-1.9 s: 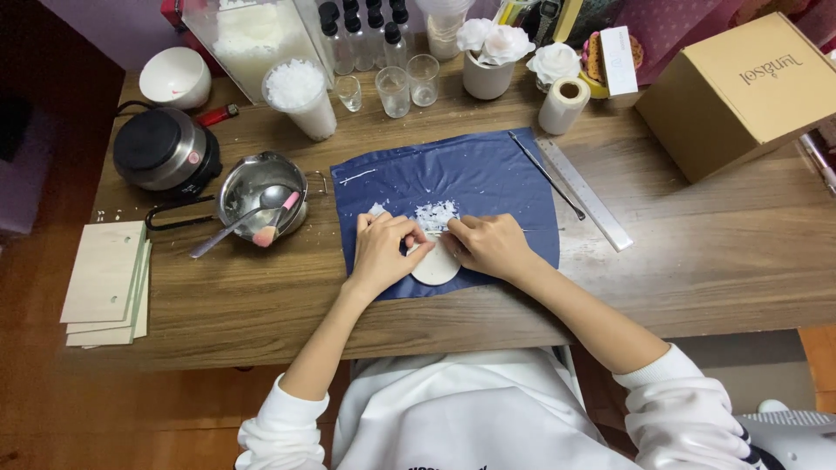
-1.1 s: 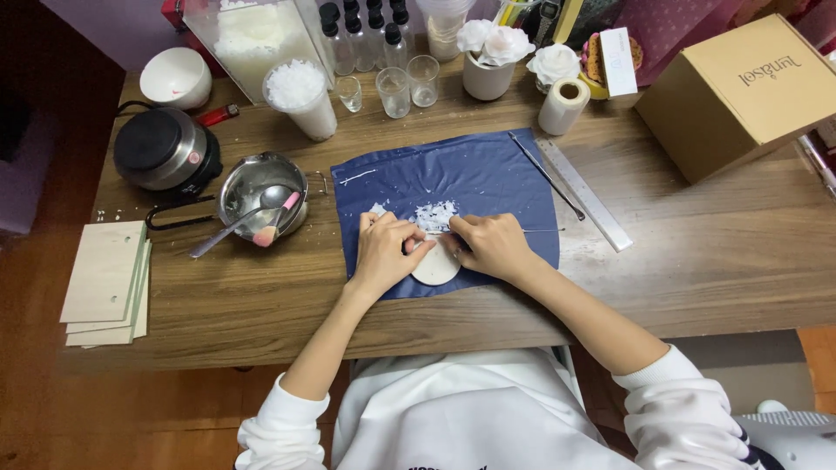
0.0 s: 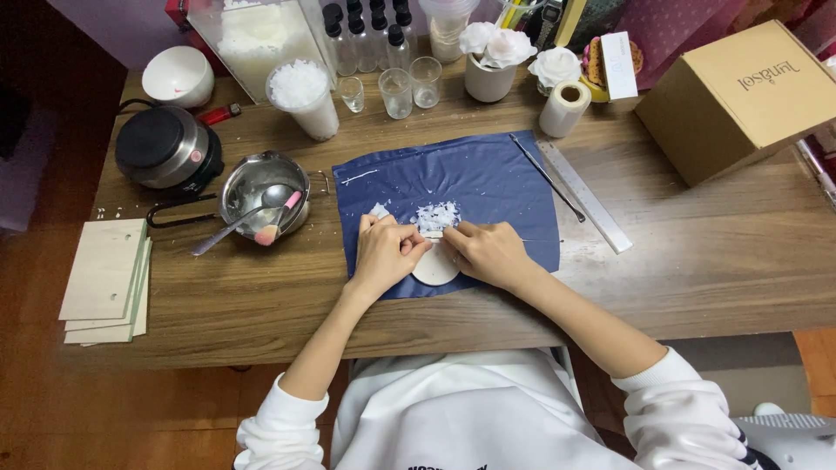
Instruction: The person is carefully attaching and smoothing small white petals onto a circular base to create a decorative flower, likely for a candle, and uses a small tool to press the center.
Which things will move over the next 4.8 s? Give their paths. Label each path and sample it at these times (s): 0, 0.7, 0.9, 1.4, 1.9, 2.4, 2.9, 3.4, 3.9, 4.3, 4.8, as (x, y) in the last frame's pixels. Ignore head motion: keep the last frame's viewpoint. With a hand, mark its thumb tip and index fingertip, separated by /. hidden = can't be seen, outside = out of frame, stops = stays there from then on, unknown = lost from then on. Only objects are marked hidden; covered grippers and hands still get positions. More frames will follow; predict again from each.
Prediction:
thin metal sculpting tool: (481, 238) (482, 253) (484, 256) (509, 230) (510, 239) (507, 238) (495, 233) (496, 232) (500, 236) (501, 236) (498, 229)
left hand: (425, 246)/(420, 249) (426, 246)/(420, 248) (425, 245)/(420, 249) (423, 247)/(421, 249) (427, 249)/(426, 241) (424, 244)/(423, 240) (422, 233)/(418, 235) (426, 244)/(419, 248) (418, 238)/(415, 241) (416, 236)/(415, 229) (415, 233)/(417, 227)
right hand: (456, 244)/(450, 238) (449, 242)/(452, 252) (448, 240)/(451, 250) (464, 237)/(463, 230) (468, 238)/(441, 208) (471, 235)/(443, 208) (459, 234)/(458, 224) (463, 238)/(459, 236) (464, 244)/(453, 234) (459, 240)/(454, 235) (465, 231)/(461, 230)

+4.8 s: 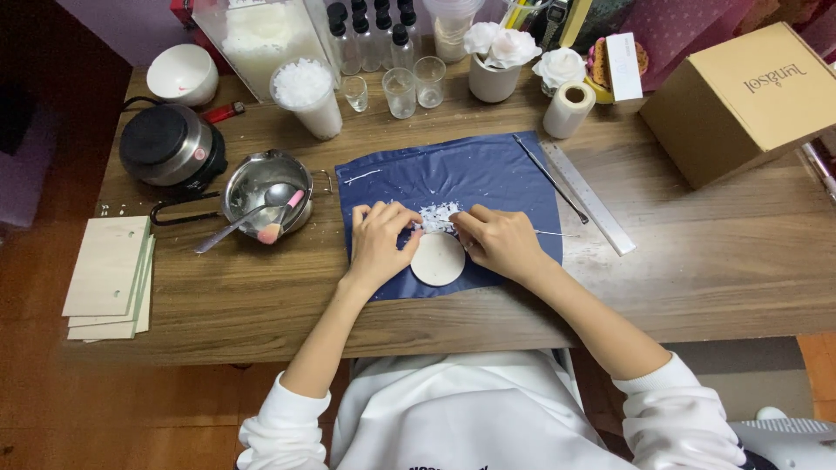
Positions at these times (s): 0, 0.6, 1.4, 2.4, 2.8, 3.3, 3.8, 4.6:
thin metal sculpting tool: (502, 230) (503, 233) (500, 234) (487, 245) (492, 251) (487, 251) (475, 237) (476, 233)
left hand: (418, 233)/(420, 227) (428, 242)/(431, 238) (428, 247)/(429, 233) (433, 243)/(426, 239) stops
right hand: (469, 231)/(464, 230) (469, 241)/(462, 233) (467, 249)/(452, 235) (457, 250)/(449, 242) (447, 240)/(450, 246) (443, 243)/(447, 248) (458, 243)/(454, 242) (459, 250)/(452, 239)

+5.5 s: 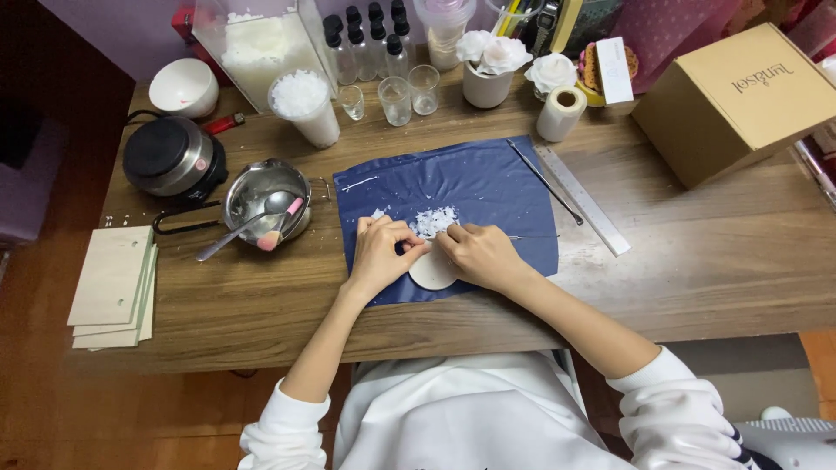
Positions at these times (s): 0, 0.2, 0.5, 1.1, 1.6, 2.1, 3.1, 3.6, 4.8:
thin metal sculpting tool: (473, 239) (471, 242) (470, 255) (477, 262) (481, 256) (467, 255) (473, 275) (472, 242) (463, 251)
right hand: (454, 250)/(453, 247) (449, 249)/(448, 246) (442, 244)/(438, 242) (436, 240)/(436, 243) (444, 259)/(437, 245) (467, 265)/(449, 244) (460, 265)/(450, 247) (481, 260)/(448, 231) (448, 249)/(454, 258)

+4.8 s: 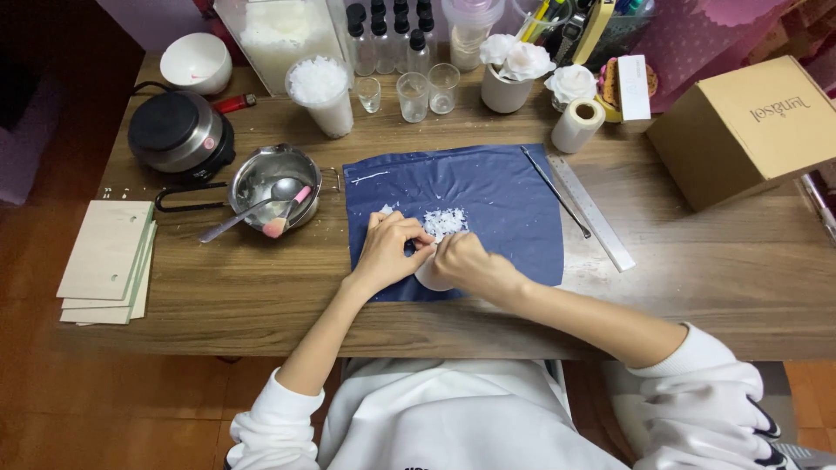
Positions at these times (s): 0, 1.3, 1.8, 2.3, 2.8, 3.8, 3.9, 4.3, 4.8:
thin metal sculpting tool: (470, 255) (488, 249) (500, 245) (485, 264) (483, 273) (487, 251) (490, 256) (488, 256) (490, 249)
right hand: (456, 251)/(461, 260) (469, 250)/(476, 250) (473, 247)/(477, 245) (458, 255)/(470, 254) (448, 253)/(464, 258) (470, 252)/(472, 250) stops

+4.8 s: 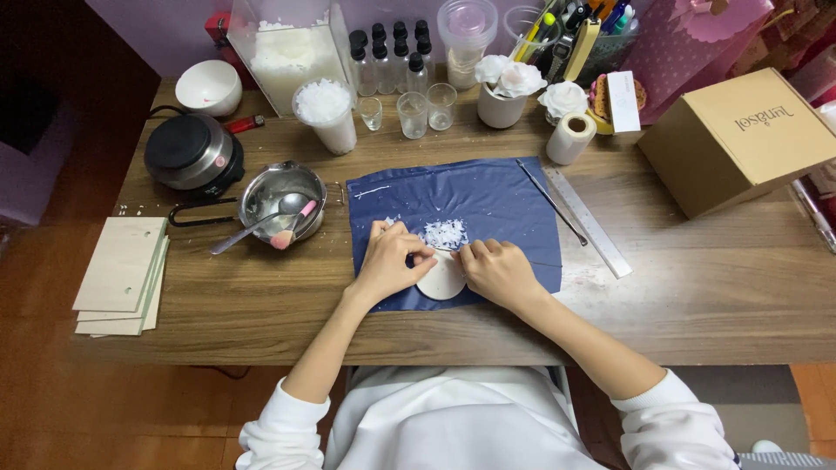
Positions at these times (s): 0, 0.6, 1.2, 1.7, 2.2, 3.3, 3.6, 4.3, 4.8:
thin metal sculpting tool: (489, 257) (483, 268) (486, 281) (489, 256) (499, 252) (501, 255) (498, 257) (492, 274) (488, 265)

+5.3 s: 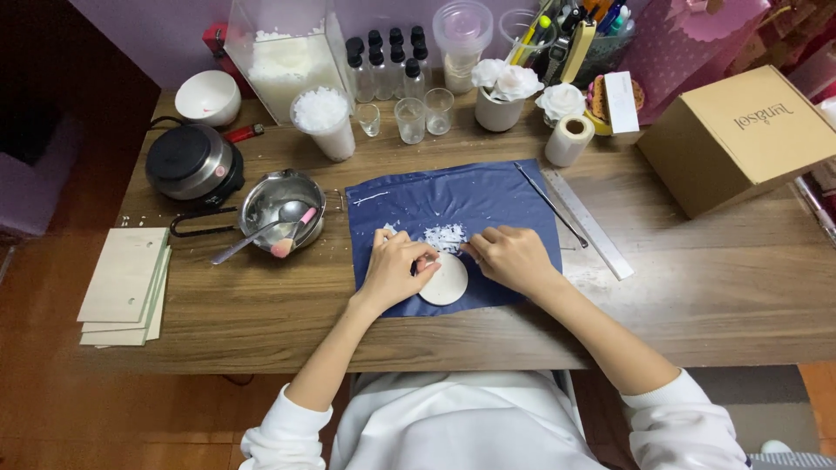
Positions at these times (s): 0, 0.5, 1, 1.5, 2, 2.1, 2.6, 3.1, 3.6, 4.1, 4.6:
left hand: (435, 266)/(435, 261) (432, 264)/(433, 258) (432, 266)/(433, 260) (433, 264)/(432, 254) (435, 252)/(435, 242) (434, 249)/(435, 245) (426, 247)/(430, 236) (432, 268)/(432, 262) stops
right hand: (471, 246)/(481, 247) (467, 256)/(480, 259) (467, 255)/(480, 256) (467, 252)/(480, 256) (468, 252)/(474, 252) (466, 252)/(473, 252) (467, 248)/(473, 249) (474, 263)/(471, 257) (473, 267)/(476, 267) stops

